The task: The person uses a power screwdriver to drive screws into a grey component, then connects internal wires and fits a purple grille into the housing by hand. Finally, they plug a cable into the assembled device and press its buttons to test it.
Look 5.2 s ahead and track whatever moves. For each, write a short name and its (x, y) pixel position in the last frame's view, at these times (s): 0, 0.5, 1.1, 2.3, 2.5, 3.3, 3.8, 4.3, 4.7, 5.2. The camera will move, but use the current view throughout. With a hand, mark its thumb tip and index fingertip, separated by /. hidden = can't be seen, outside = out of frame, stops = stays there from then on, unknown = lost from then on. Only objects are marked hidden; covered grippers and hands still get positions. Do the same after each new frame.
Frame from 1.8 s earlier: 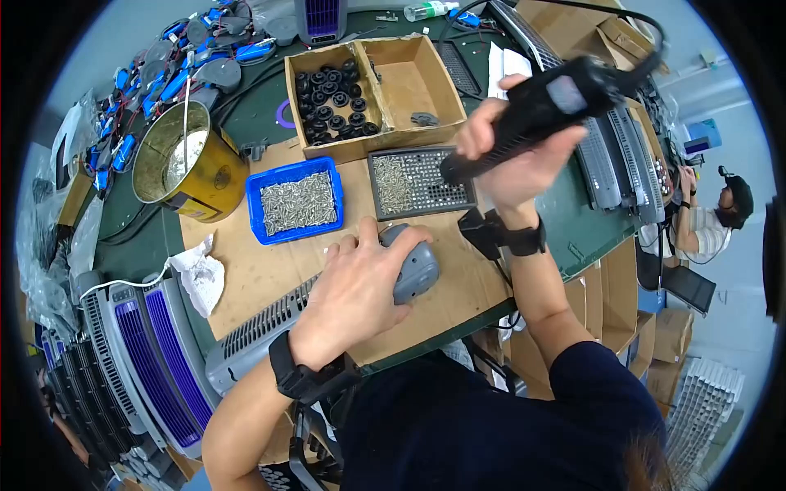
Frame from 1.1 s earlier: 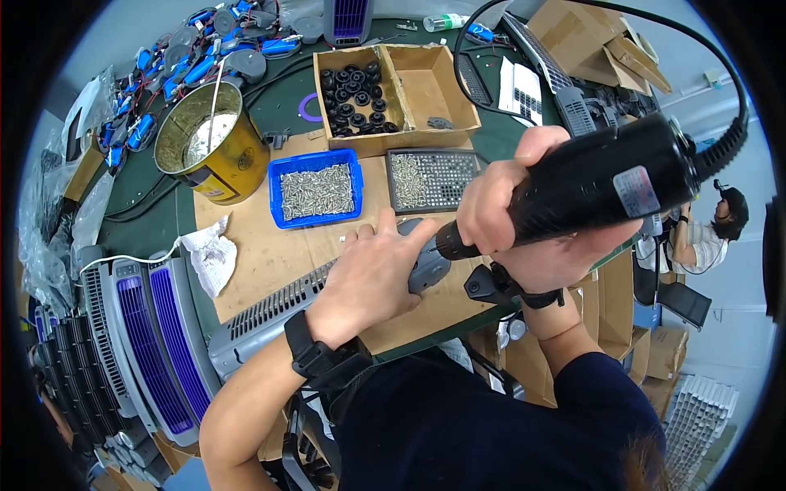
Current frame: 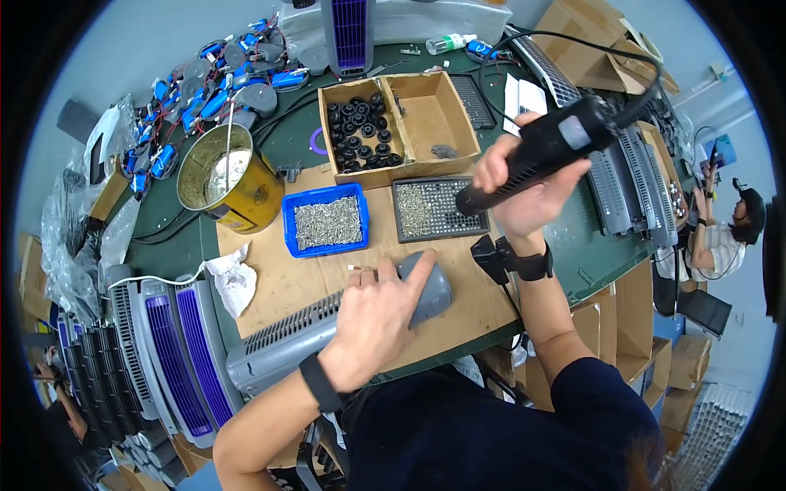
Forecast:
black power screwdriver: (536, 153) (504, 147) (573, 177) (514, 290) (513, 292) (584, 201) (511, 147) (505, 154) (553, 160) (515, 157)
grey fan housing with black rotor: (332, 324) (363, 405) (370, 407) (388, 414) (387, 415) (395, 404) (395, 391) stops
left hand: (401, 327)/(426, 253) (377, 439)/(345, 360) (396, 429)/(353, 365) (411, 432)/(390, 368) (410, 432)/(389, 369) (415, 423)/(392, 359) (416, 415)/(388, 349) stops
right hand: (599, 170)/(514, 112) (555, 151)/(477, 119) (651, 199)/(566, 119) (618, 251)/(498, 221) (617, 255)/(501, 229) (659, 213)/(579, 133) (564, 147)/(480, 121) (560, 153)/(477, 130) (622, 179)/(536, 118) (568, 158)/(488, 131)

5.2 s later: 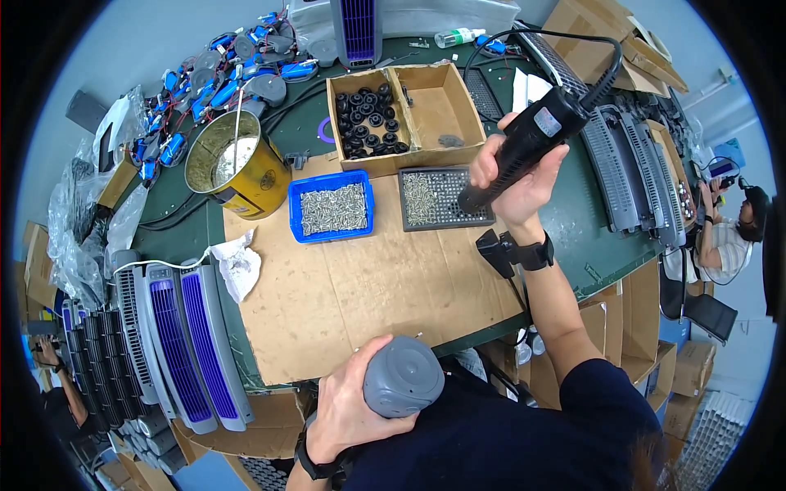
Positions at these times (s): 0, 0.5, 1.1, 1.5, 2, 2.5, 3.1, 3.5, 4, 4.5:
black power screwdriver: (521, 147) (564, 159) (528, 155) (517, 149) (533, 151) (530, 155) (527, 159) (548, 158) (544, 162) (532, 157)
right hand: (575, 148)/(494, 121) (638, 179)/(548, 110) (586, 150)/(505, 115) (566, 146)/(490, 122) (594, 156)/(507, 117) (583, 153)/(504, 124) (576, 164)/(494, 134) (611, 172)/(524, 125) (598, 168)/(519, 128) (578, 162)/(499, 135)

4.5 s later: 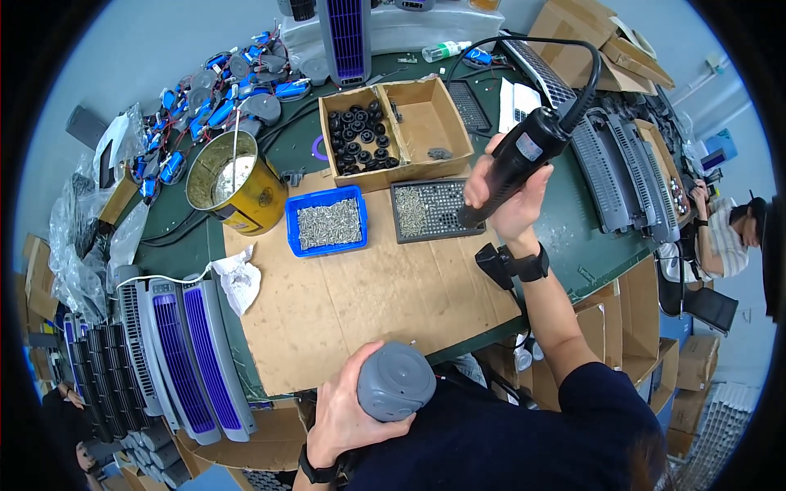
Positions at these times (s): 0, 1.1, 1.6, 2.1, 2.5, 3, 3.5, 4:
black power screwdriver: (511, 166) (530, 255) (506, 282) (518, 285) (562, 166) (532, 236) (535, 263) (535, 263)
grey fan housing with black rotor: hidden (389, 390) (388, 393) (373, 395) outside (373, 317) (401, 308) (396, 306)
grey panel with purple grille: (211, 358) (211, 358) (211, 358) (211, 358) (211, 358) (211, 358) (211, 358) (223, 346)
right hand: (559, 167)/(483, 146) (602, 204)/(516, 199) (589, 235)/(484, 243) (609, 244)/(521, 249) (557, 187)/(560, 164) (527, 247)/(525, 214) (364, 323)/(340, 290) (364, 312)/(341, 280)

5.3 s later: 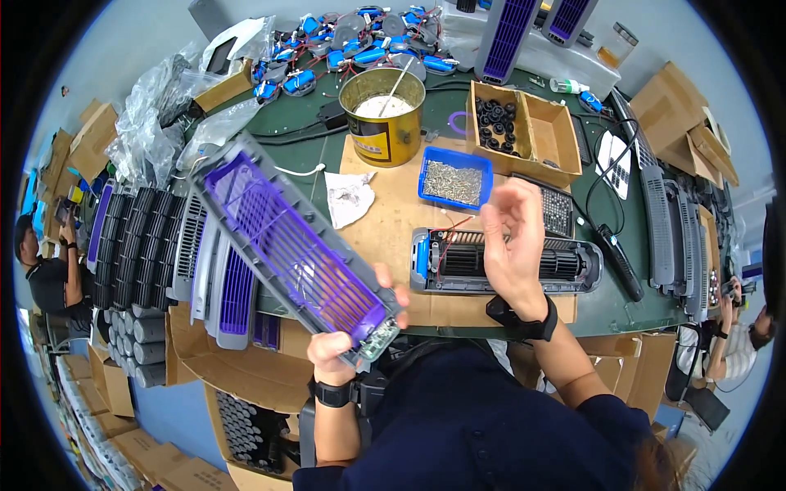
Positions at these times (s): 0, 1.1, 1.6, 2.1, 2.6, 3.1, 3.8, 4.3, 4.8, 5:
grey panel with purple grille: (298, 249) (315, 201) (304, 207) (286, 216) (267, 210) (264, 206) (298, 200) (332, 170) (303, 181) (281, 228)
left hand: (341, 339)/(356, 257) (353, 263)/(400, 215) (341, 266)/(383, 212) (359, 291)/(370, 217) (399, 312)/(388, 222) (419, 319)/(412, 233) (356, 288)/(358, 207) (413, 293)/(395, 254) (407, 295)/(382, 263) (376, 301)/(348, 271)
right hand: (480, 209)/(485, 187) (428, 291)/(413, 281) (426, 282)/(418, 271) (422, 283)/(433, 266) (422, 280)/(441, 258) (419, 279)/(442, 255) (421, 285)/(407, 244) (424, 292)/(421, 279) (417, 297)/(411, 277) (454, 250)/(440, 227)

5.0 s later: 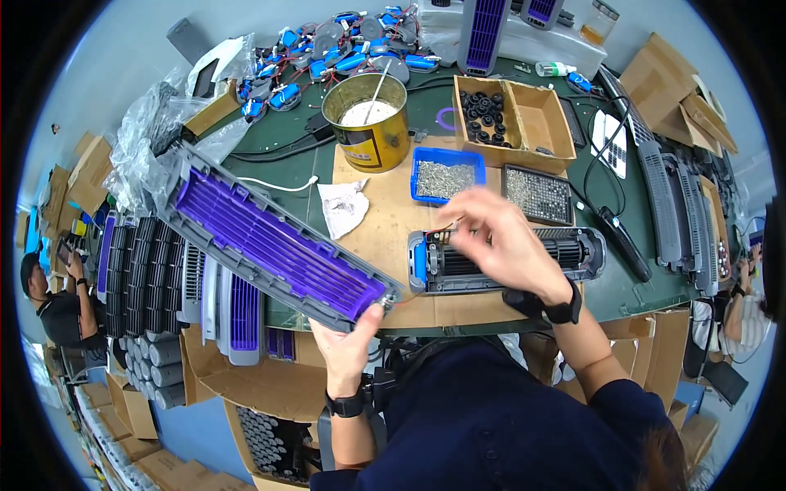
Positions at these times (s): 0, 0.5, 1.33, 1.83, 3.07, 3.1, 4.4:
grey fan housing with black rotor: (510, 259) (510, 259) (510, 259) (510, 259) (519, 280) (518, 280) (525, 276)
grey panel with purple grille: (280, 243) (303, 230) (303, 186) (299, 179) (322, 170) (324, 168) (337, 174)
left hand: (381, 306)/(351, 279) (353, 294)/(368, 229) (396, 274)/(392, 204) (408, 280)/(402, 205) (408, 255)/(389, 201) (407, 250)/(389, 198) (379, 240)/(390, 193)
right hand: (455, 249)/(439, 228) (463, 233)/(455, 228) (437, 261)/(447, 239) (437, 260)/(456, 238) (523, 266)/(509, 251) (519, 267)/(505, 251) (444, 273)/(434, 265)

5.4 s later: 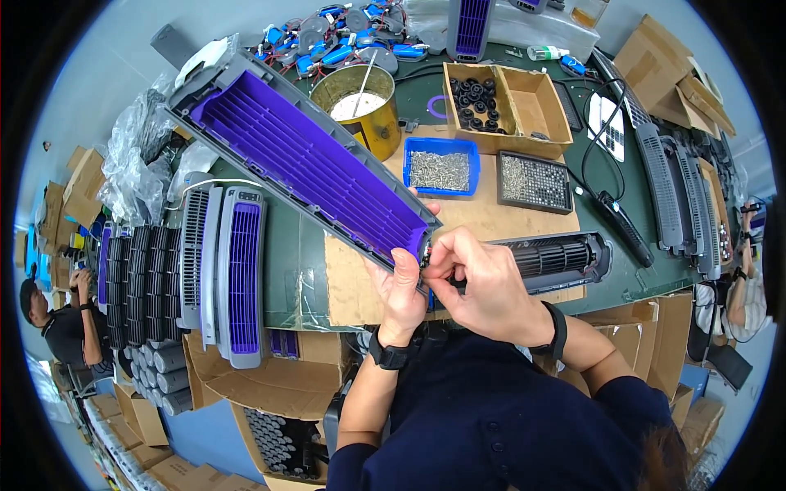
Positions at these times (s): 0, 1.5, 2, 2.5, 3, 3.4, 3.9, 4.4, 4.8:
grey fan housing with black rotor: (522, 265) (506, 296) (509, 284) (626, 262) (619, 263) (632, 254) (635, 282) (454, 256) (480, 255)
grey panel with purple grille: (313, 162) (539, 121) (730, 203) hidden hidden hidden hidden outside (385, 98)
left hand: (391, 256)/(383, 193) (492, 296)/(427, 172) (481, 328)/(510, 240) (571, 352)/(610, 285) (361, 278)/(334, 251) (370, 270)/(351, 250) (430, 265)/(405, 196) (397, 261)/(361, 179) (412, 259)/(368, 223)
right hand: (437, 278)/(439, 256) (470, 284)/(464, 158) (702, 314)/(663, 89) unknown

